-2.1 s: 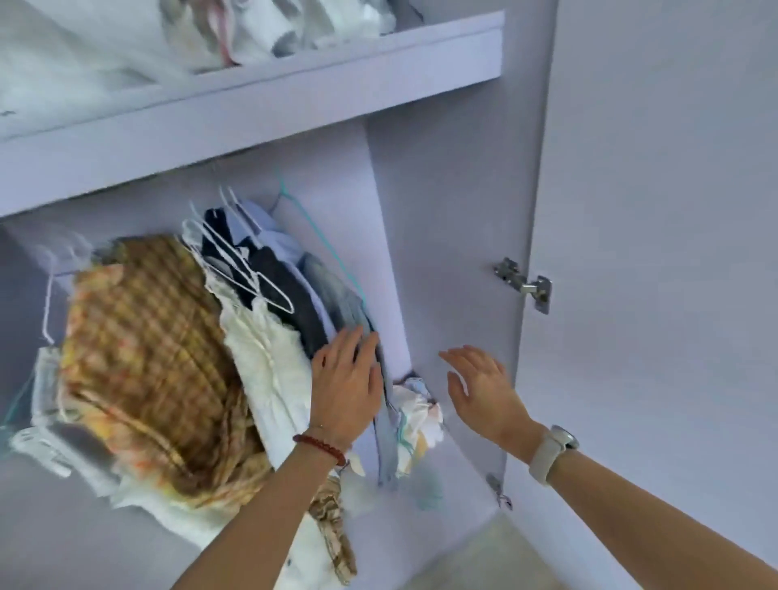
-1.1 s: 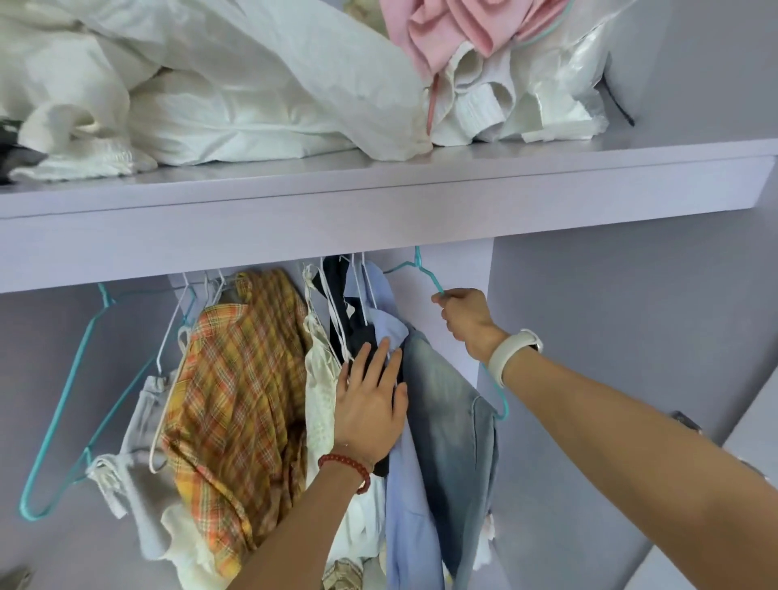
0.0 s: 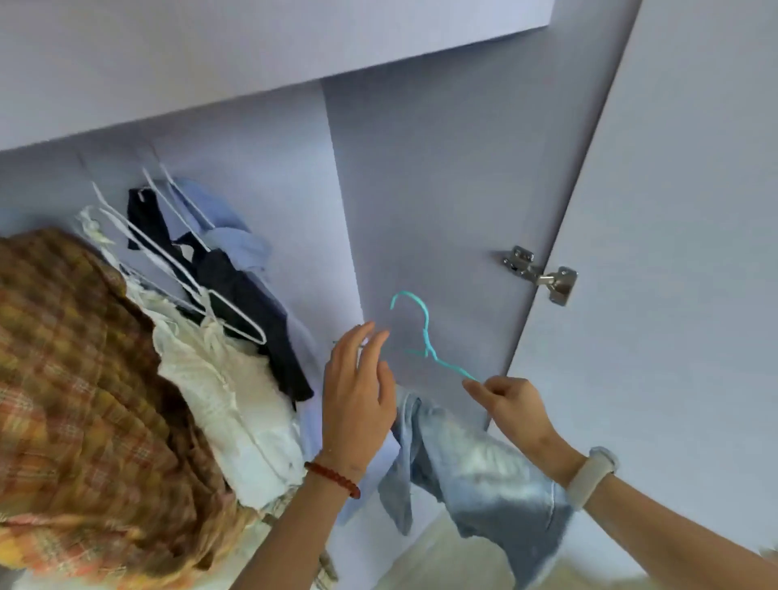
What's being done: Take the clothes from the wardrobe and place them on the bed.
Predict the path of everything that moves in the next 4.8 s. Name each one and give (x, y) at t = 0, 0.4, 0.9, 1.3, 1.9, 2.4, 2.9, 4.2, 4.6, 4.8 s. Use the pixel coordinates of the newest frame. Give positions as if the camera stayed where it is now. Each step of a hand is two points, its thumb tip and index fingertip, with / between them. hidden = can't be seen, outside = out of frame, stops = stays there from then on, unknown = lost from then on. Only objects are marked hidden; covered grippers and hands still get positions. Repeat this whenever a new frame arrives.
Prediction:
light blue jeans on teal hanger: (477, 474) outside outside hidden hidden outside outside hidden hidden hidden
left hand: (378, 358)/(383, 330) (642, 537)/(639, 534) outside outside unknown
right hand: (466, 379)/(495, 411) outside outside unknown

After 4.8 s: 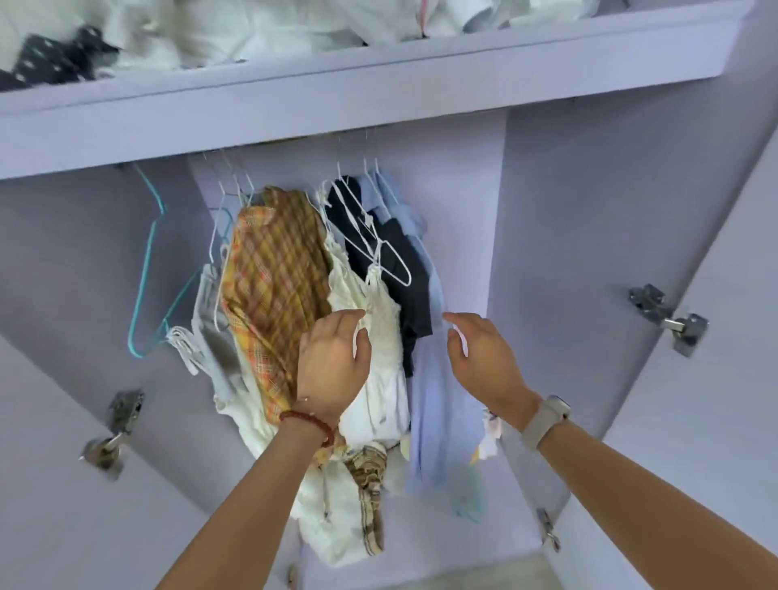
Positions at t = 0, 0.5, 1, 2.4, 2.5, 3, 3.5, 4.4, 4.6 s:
blue collared shirt on hanger: (435, 359) (435, 359) (425, 334) outside outside outside hidden hidden hidden
left hand: (359, 330)/(360, 311) (401, 251)/(399, 232) (364, 260)/(365, 236) outside outside unknown
right hand: (454, 333)/(446, 316) (431, 234)/(434, 217) (394, 215)/(405, 217) outside outside unknown

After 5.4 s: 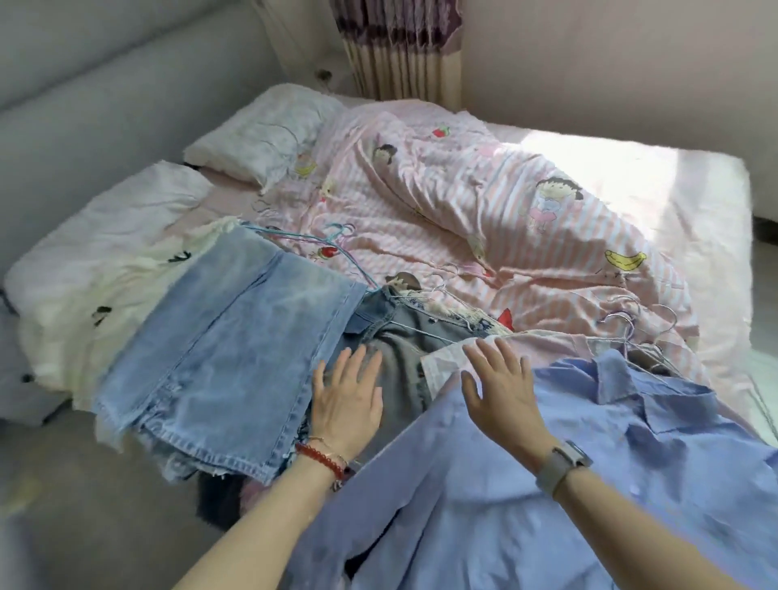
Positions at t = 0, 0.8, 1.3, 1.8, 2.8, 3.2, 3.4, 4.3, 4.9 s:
black short-sleeved top on hanger: hidden hidden hidden hidden hidden outside outside (340, 400) (382, 383)
right hand: (467, 376)/(467, 351) outside unknown

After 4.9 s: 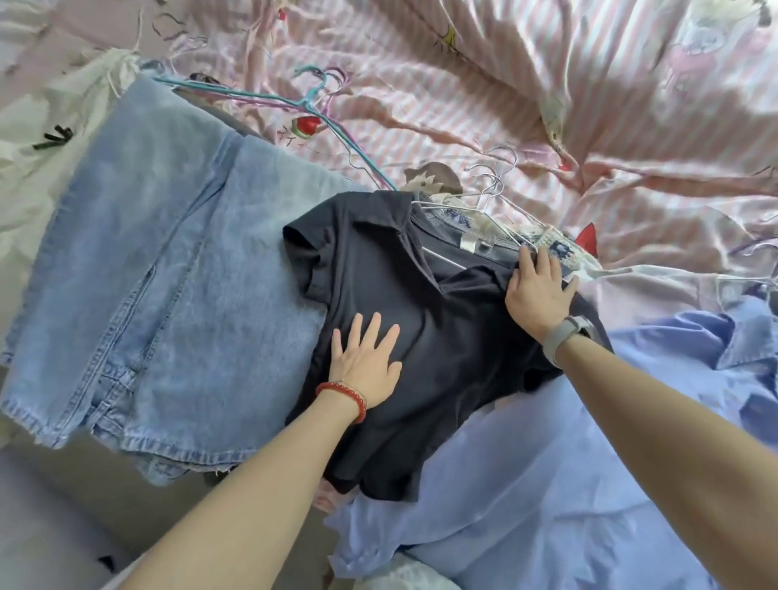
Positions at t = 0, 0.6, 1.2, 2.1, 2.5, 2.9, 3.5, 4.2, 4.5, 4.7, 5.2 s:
black short-sleeved top on hanger: (419, 335) outside outside outside outside outside outside outside outside outside hidden
left hand: (395, 357)/(392, 318) (171, 513)/(155, 465) outside unknown
right hand: (517, 272)/(524, 246) (231, 441)/(224, 394) outside unknown

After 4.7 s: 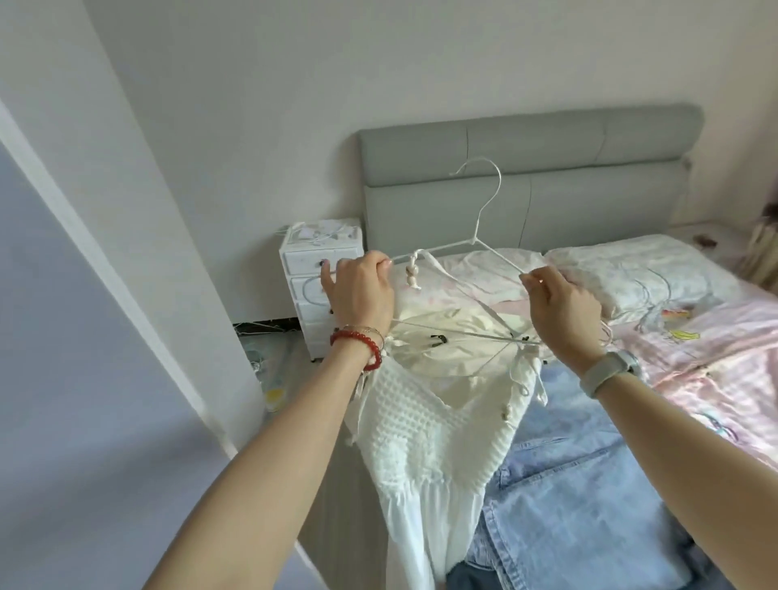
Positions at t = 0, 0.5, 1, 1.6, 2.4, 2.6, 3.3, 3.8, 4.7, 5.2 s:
white knit-top dress on hanger: (438, 438) (365, 293) (462, 211) (501, 319) (487, 328) stops
left hand: (377, 256)/(382, 263) (334, 118)/(320, 88) (487, 107)/(481, 73) (531, 301)/(530, 289) (523, 309)/(523, 297) (496, 307)/(494, 293) outside unknown
right hand: (526, 272)/(531, 280) (453, 130)/(446, 137) (599, 108)/(591, 113) (621, 300)/(623, 299) (592, 311)/(601, 303) (544, 310)/(549, 299) outside outside unknown

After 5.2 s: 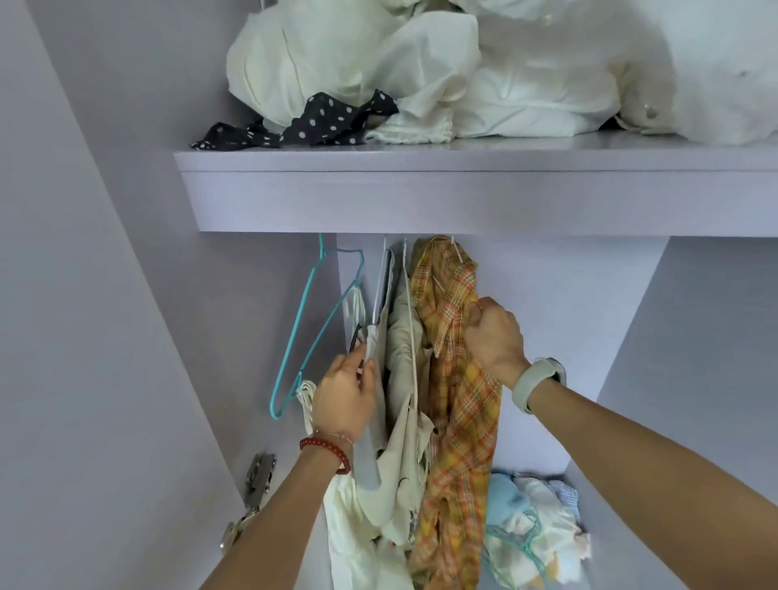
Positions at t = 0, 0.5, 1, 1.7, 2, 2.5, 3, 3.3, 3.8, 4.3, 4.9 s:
orange plaid shirt on hanger: (459, 408) (513, 469) outside hidden hidden hidden hidden hidden hidden hidden hidden
left hand: (367, 359)/(364, 339) (461, 387)/(466, 363) outside unknown
right hand: (477, 305)/(473, 317) (548, 433)/(558, 456) unknown

